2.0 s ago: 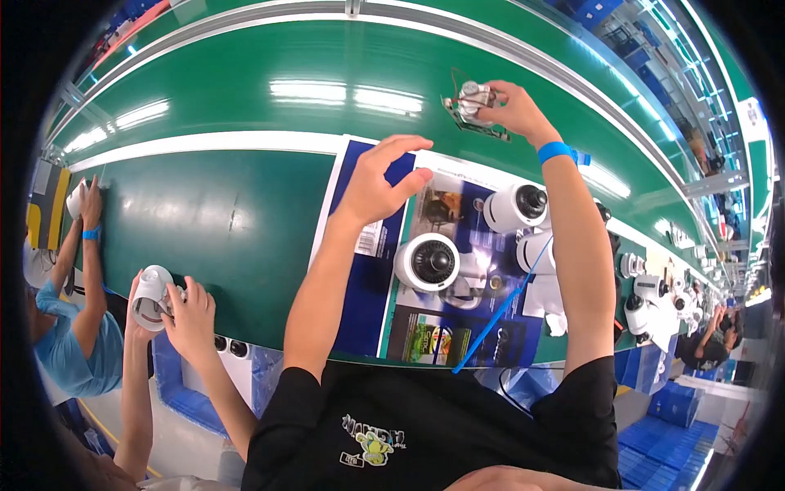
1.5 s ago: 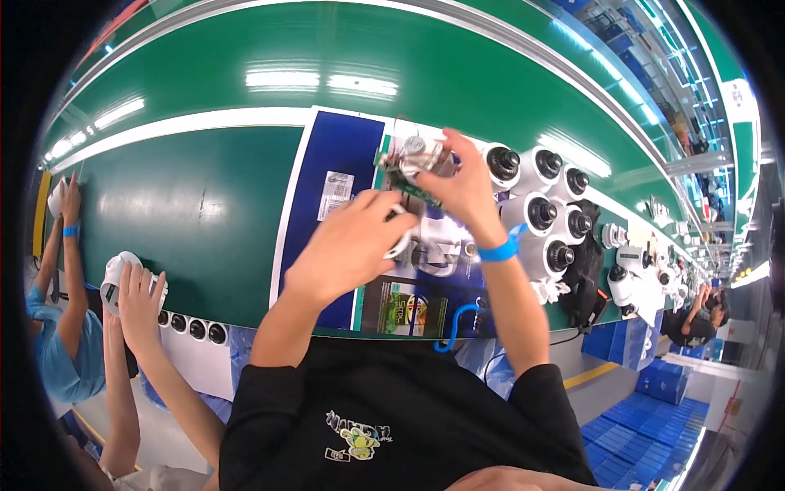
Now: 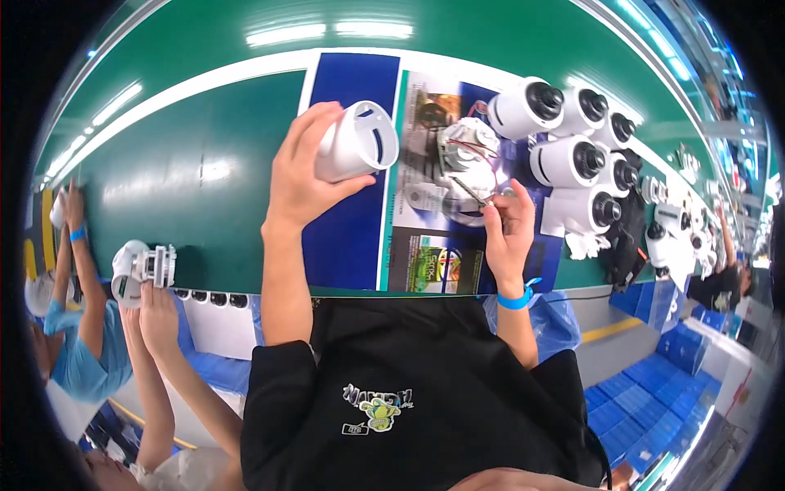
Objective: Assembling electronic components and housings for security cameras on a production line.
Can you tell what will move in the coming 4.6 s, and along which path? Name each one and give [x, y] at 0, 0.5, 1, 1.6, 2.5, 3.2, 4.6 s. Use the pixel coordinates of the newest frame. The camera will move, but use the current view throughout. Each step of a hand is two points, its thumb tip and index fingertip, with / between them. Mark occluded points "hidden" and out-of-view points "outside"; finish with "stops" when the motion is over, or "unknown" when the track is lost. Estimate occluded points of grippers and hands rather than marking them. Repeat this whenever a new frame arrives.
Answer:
white cylindrical housing with black dome: [357, 141] [365, 153] [368, 153] [358, 159] [355, 154] [396, 181] [388, 179]
white motor assembly with wired green circuit boards: [469, 150] [472, 147] [477, 129] [477, 121] [479, 138] [474, 140] [473, 159]
left hand: [367, 178]/[343, 110] [373, 188]/[353, 116] [377, 192]/[360, 119] [366, 207]/[345, 120] [367, 206]/[339, 122] [386, 218]/[396, 149] [404, 204]/[380, 158]
right hand: [486, 209]/[508, 183] [489, 209]/[499, 194] [435, 161]/[452, 148] [476, 187]/[481, 174] [516, 215]/[503, 195] [491, 216]/[480, 201] [432, 249]/[428, 230]

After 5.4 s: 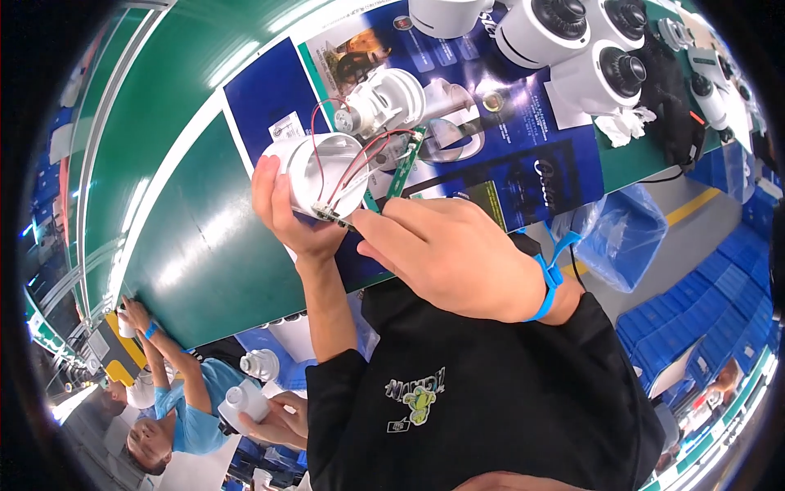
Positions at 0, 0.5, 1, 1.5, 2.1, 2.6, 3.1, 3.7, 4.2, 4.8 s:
white cylindrical housing with black dome: [319, 174] [310, 180] [315, 178] [300, 177] [313, 174] [324, 173] [329, 177] [313, 174] [320, 170] [313, 153]
white motor assembly with wired green circuit boards: [384, 104] [378, 100] [368, 107] [363, 109] [358, 107] [362, 103] [375, 106] [378, 155] [368, 141] [354, 115]
left hand: [359, 180]/[285, 174] [362, 193]/[268, 171] [357, 188]/[274, 170] [349, 186]/[269, 185] [346, 193]/[285, 184] [387, 208]/[301, 166] [380, 205]/[321, 160] [355, 183]/[298, 152] [332, 178]/[299, 142] [312, 154]/[297, 119]
right hand: [373, 254]/[361, 220] [377, 253]/[371, 218] [367, 263]/[355, 228] [362, 229]/[360, 215] [347, 233]/[352, 215] [359, 214]/[354, 207] [371, 137]/[354, 72] [361, 187]/[374, 120] [380, 223]/[368, 196] [378, 175]/[367, 165]

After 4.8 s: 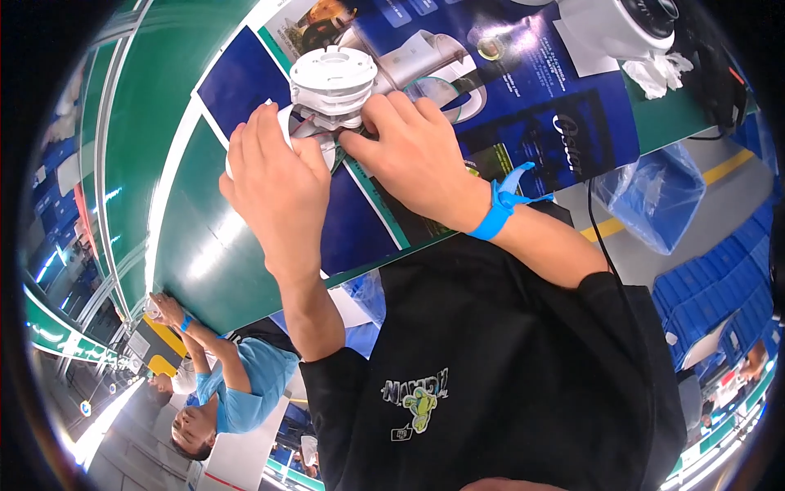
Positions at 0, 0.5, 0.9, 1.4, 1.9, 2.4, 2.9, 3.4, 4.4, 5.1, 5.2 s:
white cylindrical housing with black dome: [294, 137] [303, 166] [309, 176] [319, 183] [327, 189] [320, 195] [322, 200] [324, 199] [325, 203] [332, 199] [335, 198]
white motor assembly with wired green circuit boards: [332, 88] [312, 91] [319, 100] [334, 100] [348, 109] [344, 113] [352, 120] [352, 119] [337, 119] [334, 108] [338, 110]
left hand: [294, 139]/[271, 106] [332, 192]/[278, 120] [335, 199]/[281, 133] [346, 213]/[296, 137] [353, 216]/[304, 156] [350, 217]/[300, 155] [352, 219]/[307, 164] [352, 220]/[304, 165] [352, 219]/[299, 174] [360, 222]/[308, 162] [361, 221]/[311, 161]
right hand: [370, 148]/[356, 139] [370, 164]/[359, 150] [371, 180]/[367, 153] [380, 182]/[371, 155] [393, 184]/[382, 160] [388, 179]/[370, 151] [397, 180]/[389, 153] [401, 184]/[398, 117] [394, 180]/[419, 102] [401, 159]/[419, 78] [405, 169]/[424, 92]

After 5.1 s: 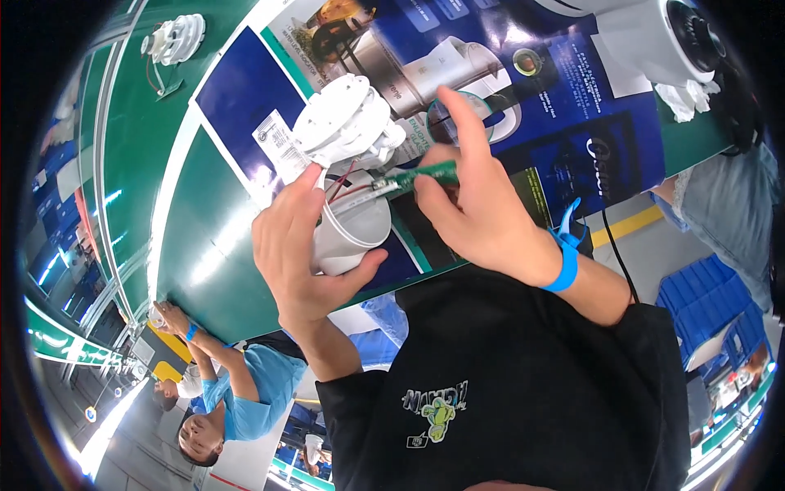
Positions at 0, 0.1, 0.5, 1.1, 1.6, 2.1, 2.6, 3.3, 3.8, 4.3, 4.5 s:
white cylindrical housing with black dome: [348, 223] [351, 223] [350, 225] [352, 226] [360, 229] [367, 230] [366, 231] [359, 230] [356, 226] [362, 231] [372, 240]
white motor assembly with wired green circuit boards: [348, 123] [352, 124] [355, 128] [363, 129] [376, 135] [389, 134] [383, 139] [364, 133] [363, 130] [369, 126] [384, 133]
left hand: [377, 245]/[321, 185] [378, 244]/[325, 185] [378, 243]/[324, 189] [378, 241]/[326, 188] [379, 242]/[336, 202] [389, 237]/[346, 205] [398, 244]/[345, 216] [392, 240]/[330, 221] [389, 237]/[333, 216] [401, 245]/[335, 223] [412, 256]/[335, 232]
right hand: [423, 180]/[443, 91] [427, 191]/[447, 105] [426, 193]/[436, 107] [427, 193]/[439, 104] [430, 201]/[435, 114] [438, 210]/[449, 126] [439, 217]/[448, 130] [434, 195]/[424, 118] [426, 196]/[414, 118] [401, 200]/[414, 95] [417, 184]/[409, 114]

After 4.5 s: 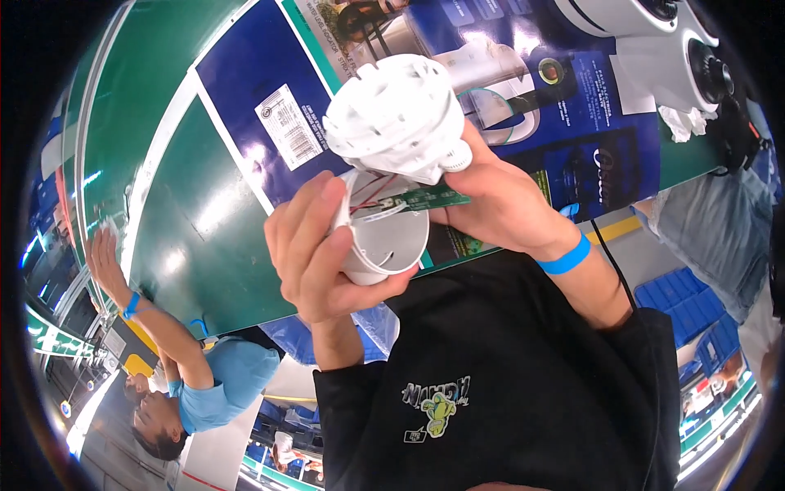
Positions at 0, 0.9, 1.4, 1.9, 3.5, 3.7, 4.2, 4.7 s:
white cylindrical housing with black dome: [381, 231] [357, 264] [361, 259] [379, 259] [368, 228] [375, 231] [370, 216] [374, 211]
white motor assembly with wired green circuit boards: [397, 119] [380, 169] [387, 162] [440, 202] [313, 284] [327, 290] [306, 251] [308, 243]
left hand: [419, 250]/[346, 218] [413, 317]/[271, 254] [407, 315]/[277, 249] [417, 309]/[289, 250] [361, 296]/[268, 231] [375, 314]/[281, 250] [317, 268]/[276, 201] [318, 257]/[276, 191]
right hand: [434, 174]/[421, 104] [396, 264]/[388, 134] [394, 248]/[378, 132] [487, 281]/[414, 47] [388, 245]/[367, 144] [398, 253]/[370, 118] [387, 239]/[384, 135] [389, 232]/[390, 136]

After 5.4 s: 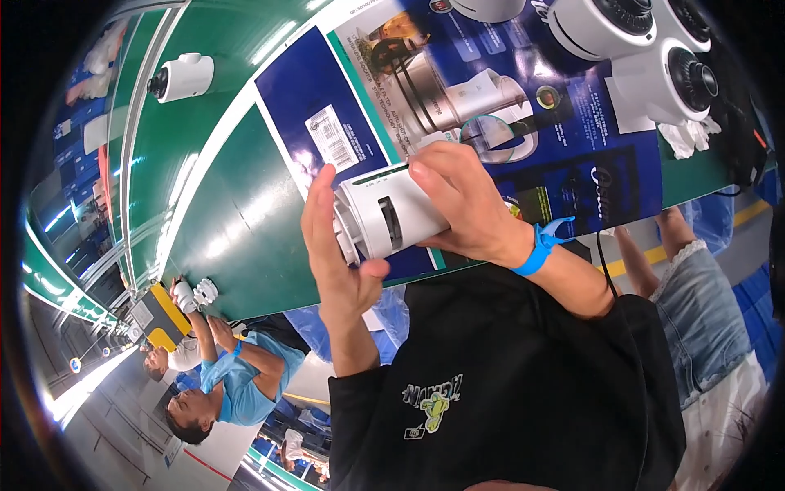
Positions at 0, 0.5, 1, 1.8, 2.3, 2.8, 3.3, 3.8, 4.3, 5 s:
white cylindrical housing with black dome: [392, 211] [398, 224] [394, 233] [345, 200] [358, 194] [358, 198] [355, 197] [374, 211] [411, 212] [390, 137]
white motor assembly with wired green circuit boards: [346, 230] [357, 254] [350, 257] [308, 244] [331, 244] [332, 241] [327, 241] [325, 244] [338, 188] [360, 114]
crumpled white cloth: [688, 136] [688, 136] [688, 136] [688, 136] [673, 140] [673, 146] [682, 135] stops
left hand: [390, 269]/[314, 182] [404, 281]/[357, 197] [370, 272]/[352, 213] [331, 227]/[308, 197] [362, 223]/[339, 195] [366, 220]/[342, 194] [357, 219]/[330, 197] [369, 227]/[336, 204] [442, 247]/[401, 163] [402, 142]/[355, 82]
right hand: [419, 235]/[398, 170] [414, 244]/[393, 165] [409, 252]/[390, 163] [657, 133]/[679, 122] [667, 150]/[675, 152] [662, 147]/[675, 153] [669, 133]/[685, 150] [534, 257]/[608, 167] [424, 240]/[398, 131] [380, 211]/[455, 63]

